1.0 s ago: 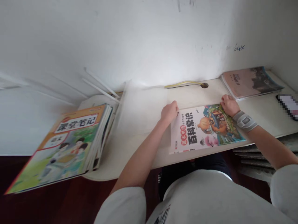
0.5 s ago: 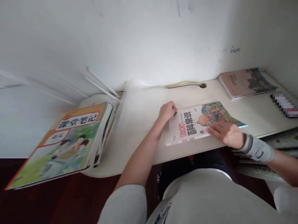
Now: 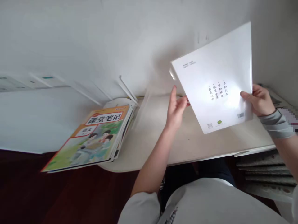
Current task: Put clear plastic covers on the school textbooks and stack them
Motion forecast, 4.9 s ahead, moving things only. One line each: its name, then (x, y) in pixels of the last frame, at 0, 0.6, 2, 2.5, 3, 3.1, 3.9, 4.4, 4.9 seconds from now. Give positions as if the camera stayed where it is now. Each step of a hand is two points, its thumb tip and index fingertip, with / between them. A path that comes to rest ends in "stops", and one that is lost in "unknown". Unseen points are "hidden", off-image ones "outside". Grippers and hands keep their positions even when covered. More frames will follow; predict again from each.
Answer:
white encyclopedia book with pumpkin picture, in a clear cover: (217, 81) (223, 100) (218, 97) (217, 123) (212, 128) (211, 129) (209, 128) stops
left hand: (182, 98)/(177, 86) (194, 109)/(190, 99) (203, 105)/(203, 103) (196, 105)/(196, 107) (190, 109)/(188, 113) (188, 110)/(188, 113) (200, 122)/(195, 114) (184, 112)/(184, 113) (184, 107)/(186, 108)
right hand: (241, 93)/(241, 89) (238, 103)/(246, 93) (237, 107)/(245, 95) (227, 139)/(222, 139) (210, 144)/(206, 144) (207, 146)/(205, 144) (219, 121)/(219, 113) (221, 111)/(221, 105) (208, 111)/(206, 107)

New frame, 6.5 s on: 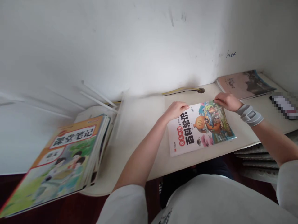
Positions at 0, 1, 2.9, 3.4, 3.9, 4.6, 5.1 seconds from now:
white encyclopedia book with pumpkin picture, in a clear cover: (201, 127) (199, 128) (247, 88) (239, 86) (238, 85) (247, 87) (247, 87)
left hand: (188, 107)/(187, 112) (195, 112)/(194, 108) (222, 95)/(221, 91) (224, 95)/(221, 91) (222, 96)/(218, 91) (159, 130)/(152, 125) (156, 129)/(158, 130)
right hand: (214, 100)/(214, 101) (198, 111)/(196, 107) unknown

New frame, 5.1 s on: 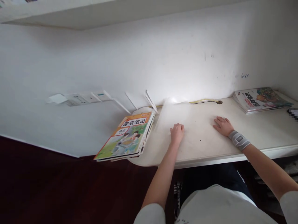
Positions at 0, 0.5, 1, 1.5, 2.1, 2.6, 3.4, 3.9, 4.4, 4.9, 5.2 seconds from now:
orange and green Chinese class notes book: (127, 135) (127, 135) (127, 135) (127, 135) (127, 135) (152, 132) (187, 127) (188, 130) (192, 130) stops
clear plastic book cover: (175, 116) (173, 117) (191, 104) (204, 124) (199, 129) (207, 124) stops
left hand: (183, 126)/(183, 128) (179, 123)/(181, 122) (197, 111)/(197, 101) (183, 138)/(174, 133) (170, 139)/(165, 132) unknown

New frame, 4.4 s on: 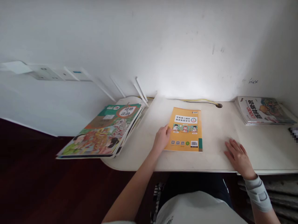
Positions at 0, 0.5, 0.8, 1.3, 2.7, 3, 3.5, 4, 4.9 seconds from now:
orange and green Chinese class notes book: (185, 129) (185, 129) (186, 130) (188, 128) (200, 131) (201, 130) stops
clear plastic book cover: (201, 132) (201, 132) (201, 132) (201, 132) (191, 131) stops
left hand: (170, 129)/(171, 126) (173, 133)/(176, 127) (175, 139)/(175, 143) (195, 137)/(188, 136) (220, 146)/(223, 142) (220, 145)/(222, 142) (220, 147)/(222, 141) (223, 150)/(227, 145) (217, 147)/(221, 142)
right hand: (226, 152)/(226, 144) (227, 152)/(226, 144) (227, 152)/(227, 144) (200, 139)/(196, 133) (229, 143)/(229, 132) (232, 143)/(234, 131) (233, 142)/(235, 131) (231, 142)/(234, 132) (228, 143)/(232, 135)

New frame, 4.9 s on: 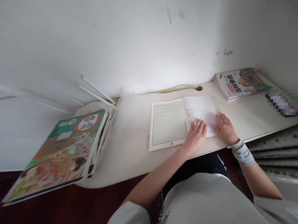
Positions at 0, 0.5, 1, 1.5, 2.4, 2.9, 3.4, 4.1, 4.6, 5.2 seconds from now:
orange and green Chinese class notes book: (184, 120) (185, 119) (188, 117) (190, 116) (189, 116) (205, 132) (209, 124) (211, 122) (211, 121) (205, 122)
clear plastic book cover: (177, 123) (179, 122) (180, 121) (182, 122) (166, 124) (168, 141) (176, 134) (178, 131) (178, 131) (171, 131)
left hand: (202, 132)/(206, 126) (198, 133)/(202, 124) (200, 131)/(204, 124) (206, 137)/(209, 122) (152, 112)/(148, 114) (160, 120)/(158, 124) (140, 143)/(140, 147) (203, 143)/(195, 130) (206, 146)/(197, 130) (184, 144)/(174, 131)
right hand: (213, 125)/(216, 116) (213, 125)/(216, 116) (212, 125)/(216, 116) (213, 125)/(215, 117) (191, 138)/(190, 123) (211, 120)/(206, 112) (220, 118)/(219, 107) (225, 119)/(225, 115) (230, 119)/(224, 114) (186, 130)/(183, 120)

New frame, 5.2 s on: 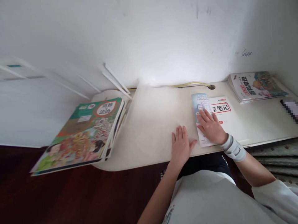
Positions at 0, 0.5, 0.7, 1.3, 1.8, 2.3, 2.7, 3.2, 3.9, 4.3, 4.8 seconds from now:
orange and green Chinese class notes book: (218, 121) (214, 120) (213, 120) (208, 122) (210, 122) (210, 123) (210, 123) (209, 122) stops
clear plastic book cover: (183, 126) (178, 124) (177, 124) (184, 126) (188, 126) (190, 126) (189, 127) (190, 125) (196, 125) stops
left hand: (194, 140)/(185, 126) (181, 139)/(179, 126) (182, 140)/(177, 126) (187, 142)/(187, 129) (187, 141)/(189, 132) (190, 141)/(190, 132) (188, 141)/(191, 132) (196, 148)/(192, 135) (198, 150)/(203, 139) (195, 150)/(200, 138) (204, 149)/(209, 138)
right hand: (198, 126)/(195, 116) (188, 127)/(187, 118) (185, 128)/(185, 120) (191, 107)/(190, 96) (192, 109)/(192, 102) (192, 108)/(193, 102) (193, 107)/(192, 105) (192, 101)/(194, 93) (196, 112)/(196, 101) (197, 110)/(196, 100) (195, 114)/(194, 104)

